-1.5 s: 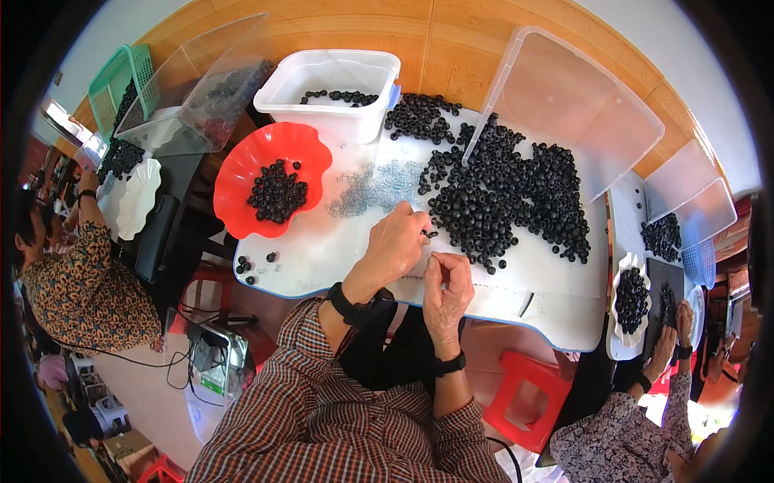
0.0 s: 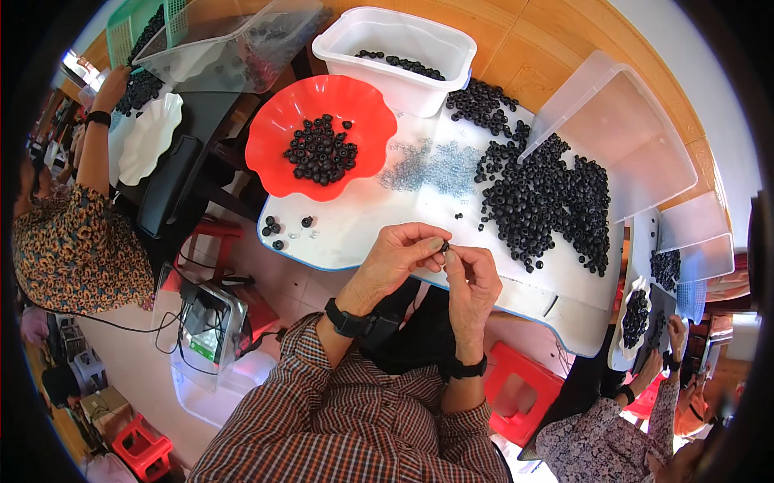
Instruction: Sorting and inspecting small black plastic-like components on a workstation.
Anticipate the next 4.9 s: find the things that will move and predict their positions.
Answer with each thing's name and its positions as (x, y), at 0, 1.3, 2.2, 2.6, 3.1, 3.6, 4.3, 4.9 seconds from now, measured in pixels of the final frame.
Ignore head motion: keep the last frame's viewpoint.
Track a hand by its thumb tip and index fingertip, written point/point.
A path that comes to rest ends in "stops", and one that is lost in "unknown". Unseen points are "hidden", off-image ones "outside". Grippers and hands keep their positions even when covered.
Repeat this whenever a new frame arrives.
black round plastic cap: (444, 246) (435, 241) (437, 239) (440, 240) (442, 243) (437, 243) (431, 243) (399, 207)
small black plastic insert: (458, 216) (456, 217) (446, 240) (446, 241) (446, 244) hidden hidden hidden
left hand: (435, 241)/(446, 235) (425, 234)/(440, 231) (428, 232)/(441, 228) (431, 234)/(443, 229) (433, 239)/(442, 228) (440, 242)/(445, 237) (423, 235)/(436, 233) (387, 197)/(404, 196)
right hand: (450, 255)/(455, 253) (459, 223)/(462, 219) (446, 248)/(450, 238) (444, 248)/(450, 239) (447, 250)/(451, 245) (445, 251)/(449, 247) (447, 254)/(453, 247) (468, 255)/(472, 249)

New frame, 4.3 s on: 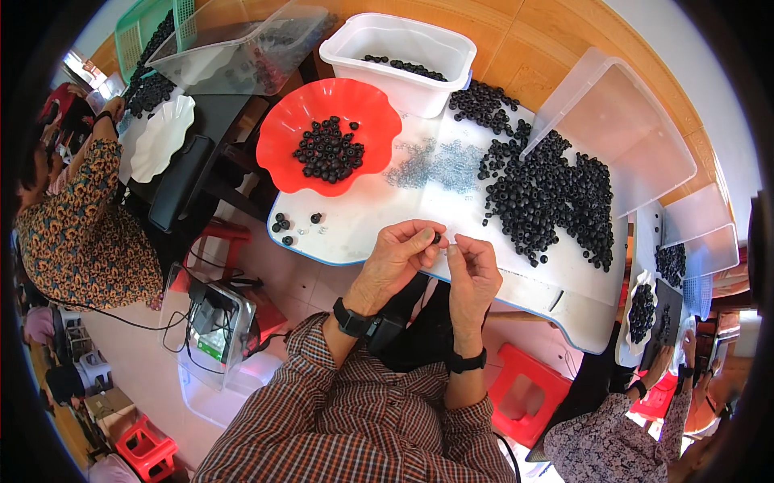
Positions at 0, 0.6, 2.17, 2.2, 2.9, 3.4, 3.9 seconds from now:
black round plastic cap: (437, 238) (405, 201) hidden hidden hidden hidden hidden
left hand: (428, 230)/(442, 228) (393, 191)/(410, 191) (466, 202)/(467, 198) (466, 202)/(468, 198) (483, 222)/(489, 212) (482, 208)/(502, 195) (492, 221)/(496, 206)
right hand: (452, 249)/(458, 241) (473, 250)/(477, 243) (477, 250)/(481, 245) (477, 250)/(481, 245) (487, 251)/(490, 248) (485, 253)/(487, 253) (490, 250)/(491, 249)

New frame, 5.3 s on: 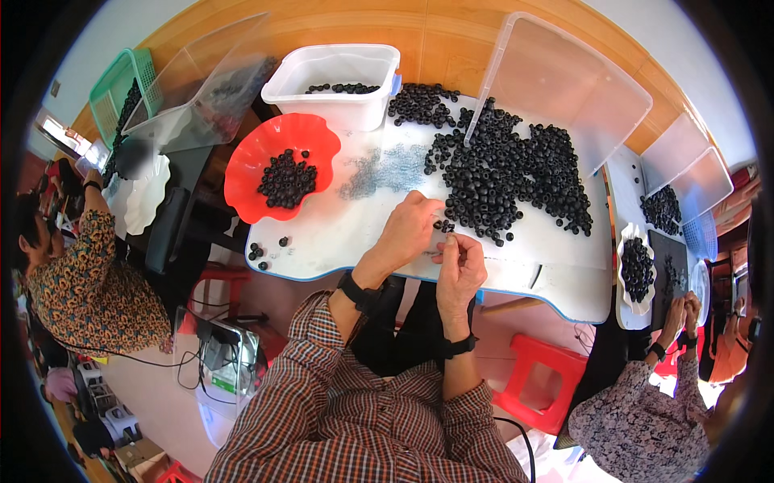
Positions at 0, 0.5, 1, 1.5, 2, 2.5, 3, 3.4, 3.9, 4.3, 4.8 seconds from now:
black round plastic cap: (438, 225) (436, 227) (427, 233) (425, 236) (429, 244) (423, 246) (420, 250) (418, 253) (418, 251) (424, 249) (430, 255)
left hand: (432, 218)/(440, 209) (434, 230)/(438, 220) (424, 239)/(432, 221) (414, 235)/(427, 224) (418, 239)/(432, 233) (414, 241)/(426, 237) (418, 255)/(428, 250) (409, 248)/(421, 242) (409, 246)/(420, 241) (414, 243)/(426, 238) (418, 250)/(432, 244)
right hand: (451, 240)/(452, 241) (452, 241)/(453, 240) (454, 247)/(454, 243) (452, 250)/(454, 245) (440, 252)/(443, 245) (433, 254)/(436, 249) (433, 262)/(436, 256) (452, 244)/(455, 240) (454, 239)/(457, 233) (445, 249)/(446, 242) (443, 252)/(443, 245)

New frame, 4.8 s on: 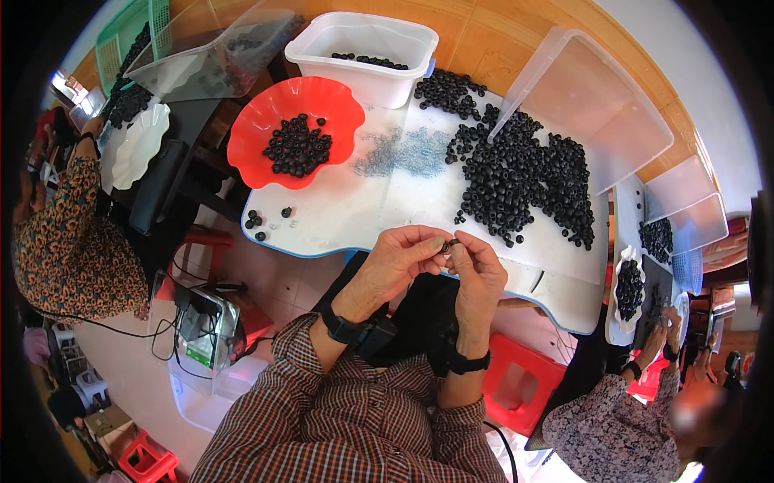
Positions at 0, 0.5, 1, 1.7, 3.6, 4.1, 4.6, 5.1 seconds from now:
black round plastic cap: (444, 246) (440, 240) (442, 239) (438, 243) (399, 225) hidden hidden hidden
left hand: (434, 240)/(447, 236) (429, 232)/(443, 227) (433, 235)/(444, 228) (429, 242)/(440, 234) (393, 214)/(406, 212) (296, 150)/(314, 151) (453, 199)/(452, 194) (463, 210)/(463, 202)
right hand: (458, 246)/(458, 238) (450, 248)/(453, 241) (450, 246)/(454, 240) (446, 250)/(451, 245) (434, 252)/(439, 245) (460, 249)/(463, 246) (468, 245)/(472, 240) (467, 243)/(470, 239)

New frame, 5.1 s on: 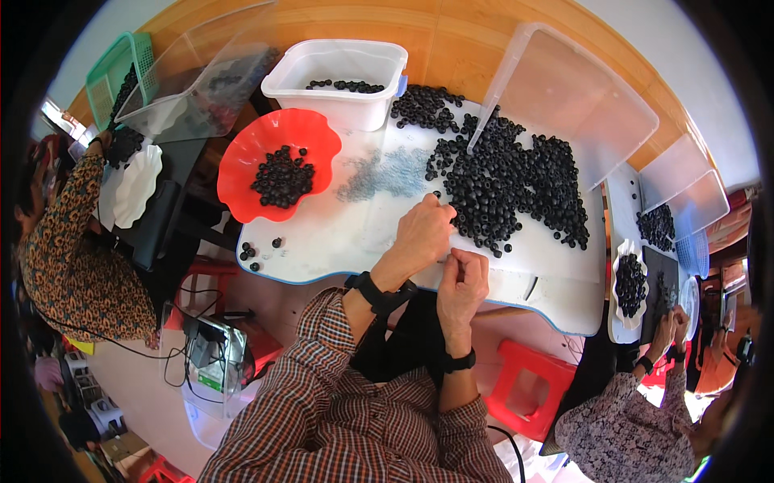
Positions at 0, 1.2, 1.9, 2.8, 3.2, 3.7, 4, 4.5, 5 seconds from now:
black round plastic cap: hidden (419, 236) (414, 241) (412, 253) (406, 248) (402, 246) (400, 244) (399, 244) (384, 236)
left hand: (448, 224)/(448, 216) (409, 232)/(424, 225) (402, 238)/(415, 228) (404, 248)/(414, 247) (399, 243)/(409, 241) (394, 242)/(407, 238) (390, 240)/(404, 236) (388, 241)/(401, 235) (374, 234)/(385, 228)
right hand: (455, 258)/(457, 253) (454, 254)/(457, 248) (419, 253)/(425, 246) (415, 264)/(425, 260) (424, 262)/(434, 260) (427, 247)/(431, 244) (441, 252)/(441, 248) (429, 252)/(433, 245) (424, 217)/(416, 198)

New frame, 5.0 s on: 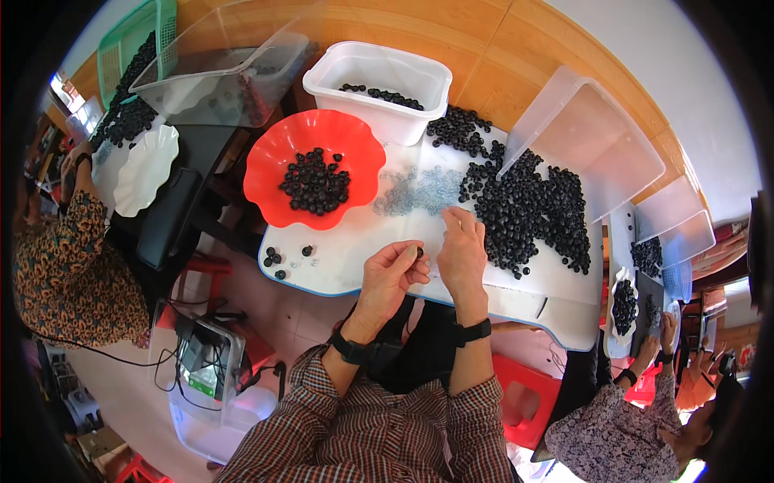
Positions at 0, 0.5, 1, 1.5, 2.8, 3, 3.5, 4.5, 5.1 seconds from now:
left hand: (410, 250)/(421, 244) (408, 248)/(419, 242) (409, 250)/(419, 242) (418, 249)/(428, 244) (426, 251)/(431, 252) (425, 250)/(430, 252) (424, 247)/(428, 249) (421, 244)/(425, 254) (419, 236)/(419, 241)
right hand: (454, 236)/(449, 217) (459, 239)/(456, 231) (452, 236)/(452, 236) (459, 240)/(461, 238) (441, 251)/(438, 260) (440, 248)/(436, 263) (436, 251)/(435, 258) (450, 256)/(453, 247) (468, 273)/(472, 268)

